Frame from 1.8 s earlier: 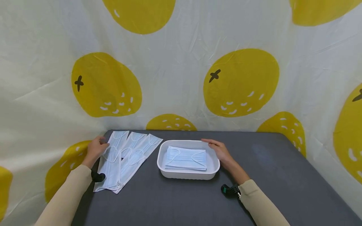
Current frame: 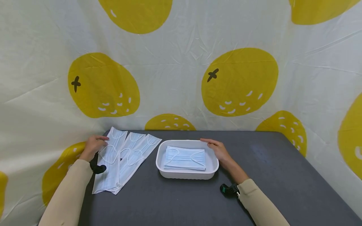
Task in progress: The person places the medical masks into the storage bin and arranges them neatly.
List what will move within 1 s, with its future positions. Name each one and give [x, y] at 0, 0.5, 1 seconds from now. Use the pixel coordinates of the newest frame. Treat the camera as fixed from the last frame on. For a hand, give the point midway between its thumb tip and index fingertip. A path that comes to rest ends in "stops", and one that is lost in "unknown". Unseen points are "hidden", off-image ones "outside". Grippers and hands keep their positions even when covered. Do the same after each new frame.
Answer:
light blue medical mask: [114, 144] [114, 136] hidden

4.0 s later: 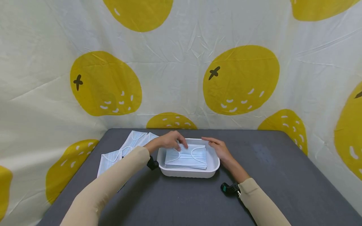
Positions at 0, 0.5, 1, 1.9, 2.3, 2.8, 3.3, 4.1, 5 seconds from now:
left hand: [187, 150] [187, 150] [186, 149] [185, 147] [180, 142] [155, 131] [135, 137] [130, 142] [131, 139]

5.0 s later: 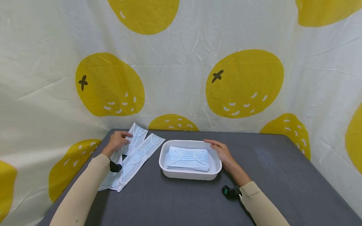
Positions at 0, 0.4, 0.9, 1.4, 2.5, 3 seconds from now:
light blue medical mask: [135, 139] [133, 134] [134, 129] [134, 127] [150, 126] hidden
left hand: [133, 140] [132, 134] [131, 128] [133, 126] [149, 126] unknown

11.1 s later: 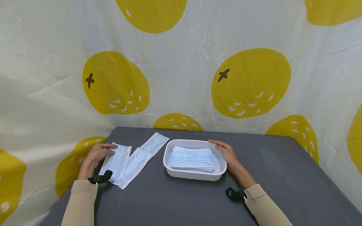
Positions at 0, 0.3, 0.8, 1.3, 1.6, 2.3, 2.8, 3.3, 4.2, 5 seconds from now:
light blue medical mask: [116, 163] [117, 160] [119, 154] [126, 148] [129, 146] [139, 146] [143, 146] [147, 146] [157, 149] [171, 148]
left hand: [119, 151] [121, 150] [120, 143] [126, 136] [129, 134] [139, 133] [143, 133] [147, 132] [158, 134] [174, 133]

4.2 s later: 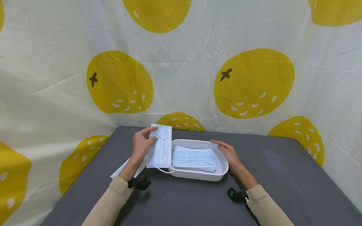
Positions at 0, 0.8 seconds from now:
light blue medical mask: [159, 146] [173, 146]
left hand: [160, 133] [176, 133]

